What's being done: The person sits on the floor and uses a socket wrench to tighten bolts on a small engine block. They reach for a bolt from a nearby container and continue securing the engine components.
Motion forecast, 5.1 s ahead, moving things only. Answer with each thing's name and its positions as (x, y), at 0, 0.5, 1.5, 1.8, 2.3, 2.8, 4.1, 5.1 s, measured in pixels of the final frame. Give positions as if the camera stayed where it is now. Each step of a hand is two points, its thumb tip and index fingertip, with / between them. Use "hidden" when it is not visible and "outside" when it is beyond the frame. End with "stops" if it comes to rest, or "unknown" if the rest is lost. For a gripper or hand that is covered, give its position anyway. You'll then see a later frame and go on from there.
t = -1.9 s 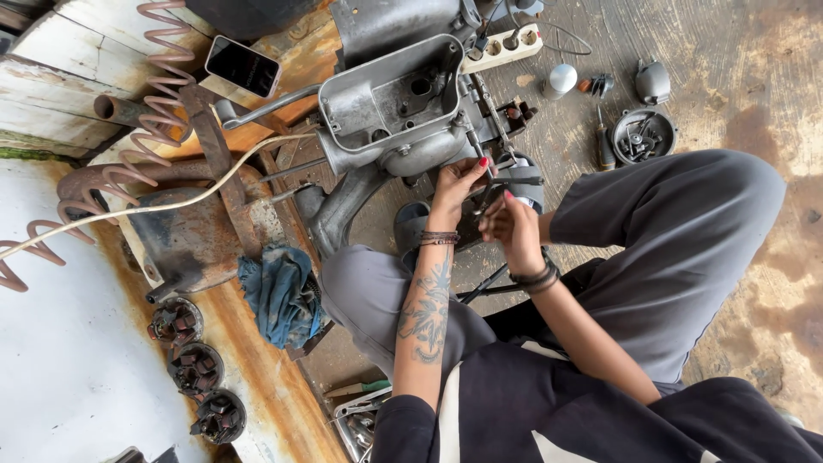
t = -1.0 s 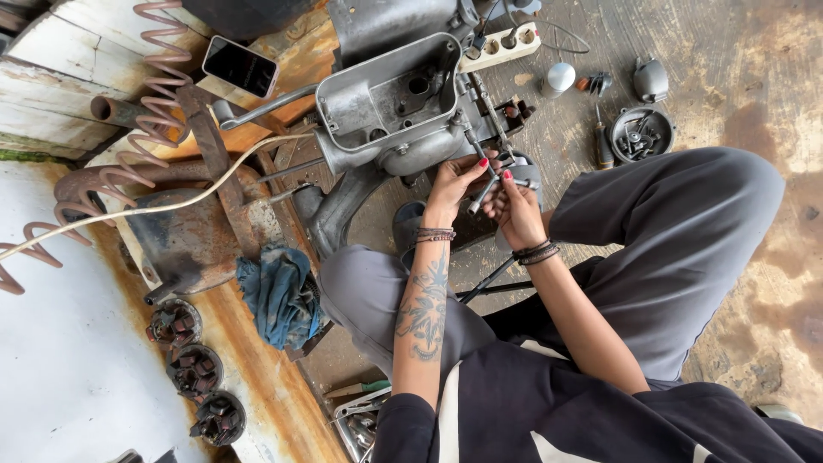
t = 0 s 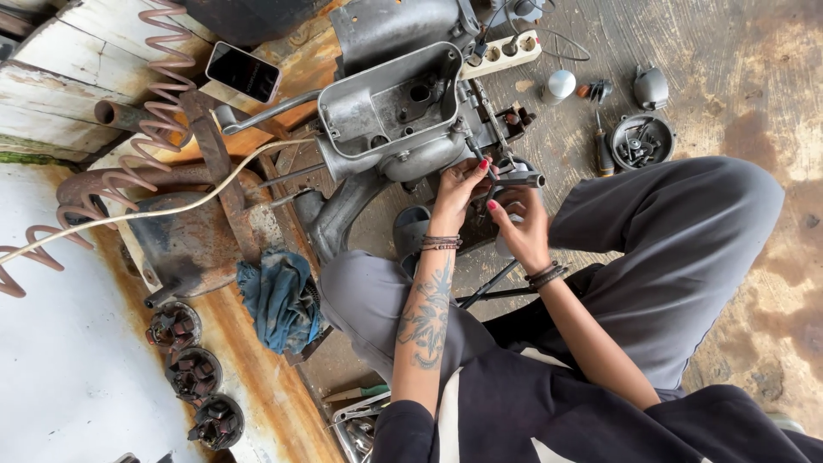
right hand: (492, 201)/(507, 182) (500, 179)/(492, 188) (498, 201)/(505, 191) (497, 184)/(488, 197) (506, 200)/(514, 197) (501, 181)/(487, 195) (492, 183)/(477, 200) (499, 184)/(483, 196)

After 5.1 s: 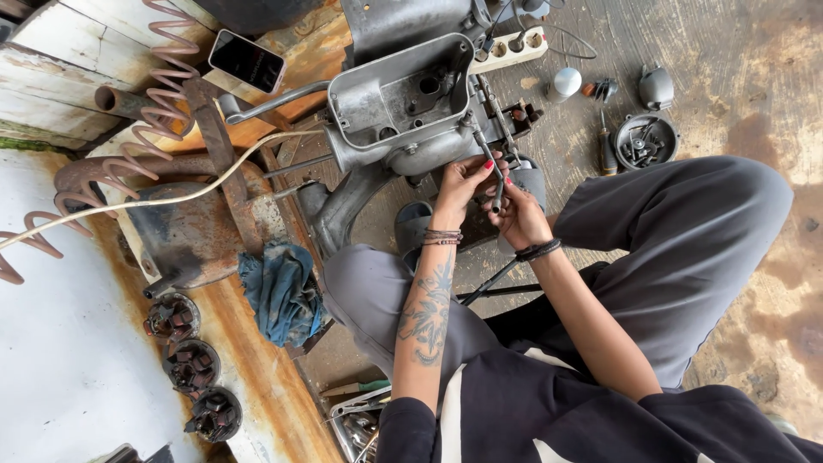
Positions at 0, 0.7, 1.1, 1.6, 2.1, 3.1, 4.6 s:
Y-shaped metal socket wrench: (500, 180) (500, 182) (505, 178) (501, 181) (502, 179) (516, 203) (499, 175)
left hand: (499, 162)/(502, 153) (497, 159)/(503, 155) (498, 159)/(500, 157) (501, 158)/(500, 161) (409, 116)/(403, 101) (399, 134)/(360, 89) (401, 128)/(351, 80)
right hand: (506, 180)/(490, 191) (506, 175)/(497, 193) (509, 173)/(500, 191) (494, 197)/(499, 155) (490, 162)/(493, 161) (512, 182)/(508, 185) (493, 162)/(493, 156)

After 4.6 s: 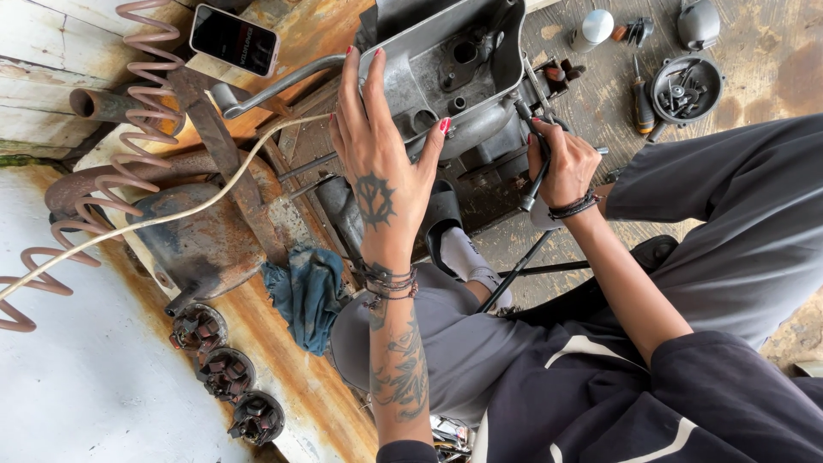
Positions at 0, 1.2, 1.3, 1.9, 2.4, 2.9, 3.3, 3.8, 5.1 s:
Y-shaped metal socket wrench: (544, 148) (545, 148) (544, 147) (550, 149) (565, 149) (558, 147) (550, 142) (556, 137) (544, 144)
left hand: (447, 110)/(380, 55) (455, 122)/(387, 57) (455, 121)/(385, 57) (459, 114)/(384, 42) (457, 114)/(381, 40) (465, 120)/(373, 40) (360, 192)/(372, 166) (410, 179)/(412, 169) (408, 103)/(368, 59)
right hand: (536, 133)/(536, 126) (536, 131)/(536, 128) (532, 130)/(539, 135) (535, 124)/(538, 127) (557, 131)/(556, 132) (547, 130)/(544, 129) (543, 125)/(539, 117) (546, 120)/(541, 114) (535, 127)/(537, 126)

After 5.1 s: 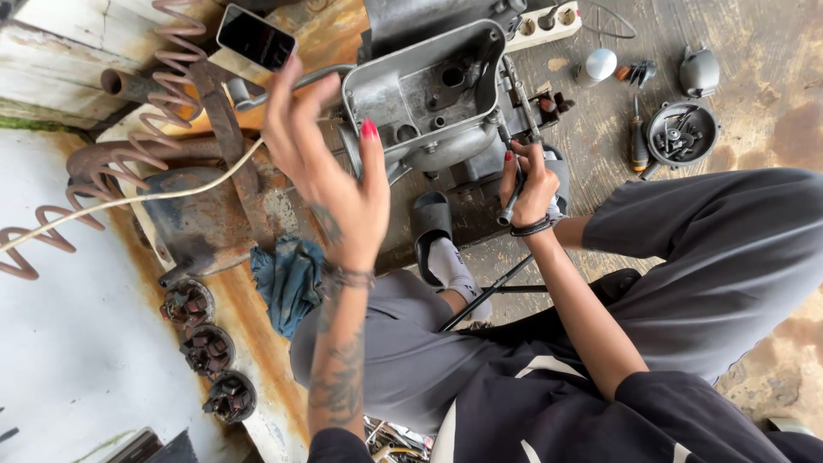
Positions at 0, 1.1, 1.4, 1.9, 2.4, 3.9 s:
Y-shaped metal socket wrench: (519, 170) (532, 183) (526, 174) (523, 173) (521, 171) (520, 166)
left hand: (366, 121)/(337, 81) (394, 93)/(362, 56) (391, 92)/(362, 56) (393, 91)/(366, 58) (395, 91)/(368, 60) (383, 71)/(364, 56)
right hand: (511, 153)/(515, 153) (525, 166)/(524, 167) (518, 159)/(520, 154) (515, 157)/(519, 149) (514, 157)/(517, 148) (511, 148)/(515, 154)

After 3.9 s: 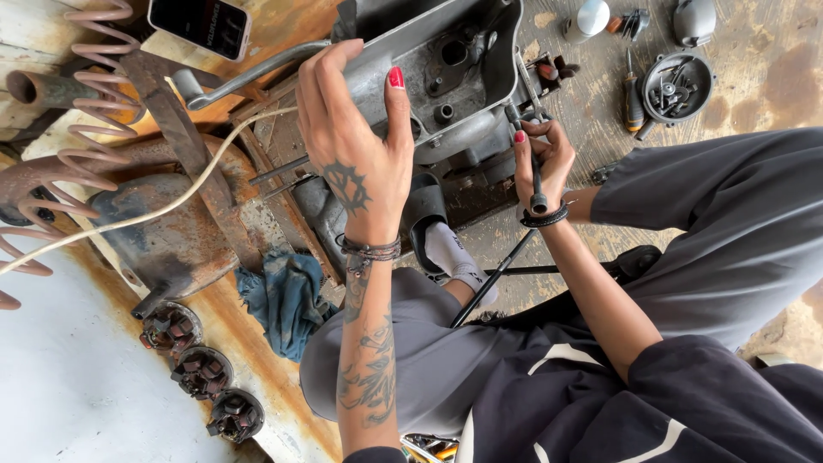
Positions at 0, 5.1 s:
Y-shaped metal socket wrench: (531, 152) (693, 102)
right hand: (521, 132)/(523, 137) (675, 98)/(682, 96)

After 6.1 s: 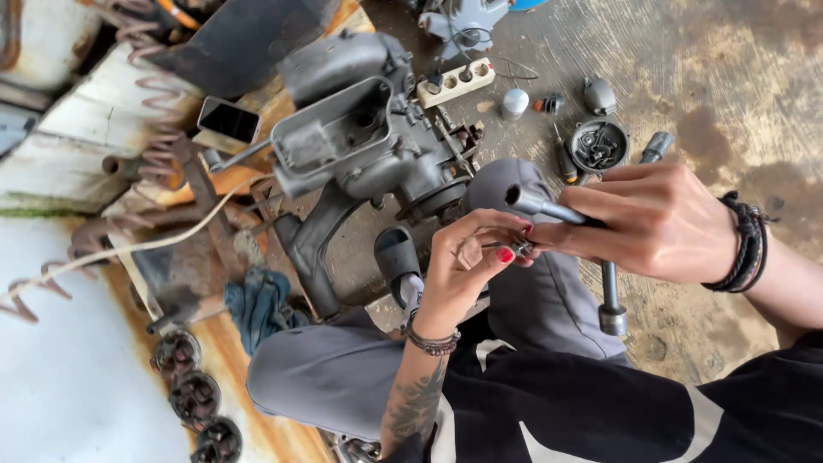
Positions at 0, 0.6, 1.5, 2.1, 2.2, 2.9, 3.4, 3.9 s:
Y-shaped metal socket wrench: (604, 225) (459, 250) (431, 258) (427, 262) (417, 258) (379, 226) (373, 228) (372, 226)
small steel bolt: (512, 246) (370, 243) (363, 207) (365, 204) (366, 204) (366, 199) (367, 196) hidden
left hand: (513, 251)/(526, 227) (376, 254)/(370, 249) (360, 209)/(359, 204) (366, 202)/(367, 206) (368, 201)/(370, 203) (364, 204)/(364, 198) (363, 202)/(366, 197) (335, 196)/(346, 193)
right hand: (549, 234)/(545, 230) (433, 260)/(425, 253) (411, 267)/(411, 262) (408, 270)/(407, 266) (396, 261)/(405, 258) (372, 225)/(372, 214) (368, 226)/(366, 215) (369, 227)/(364, 213)

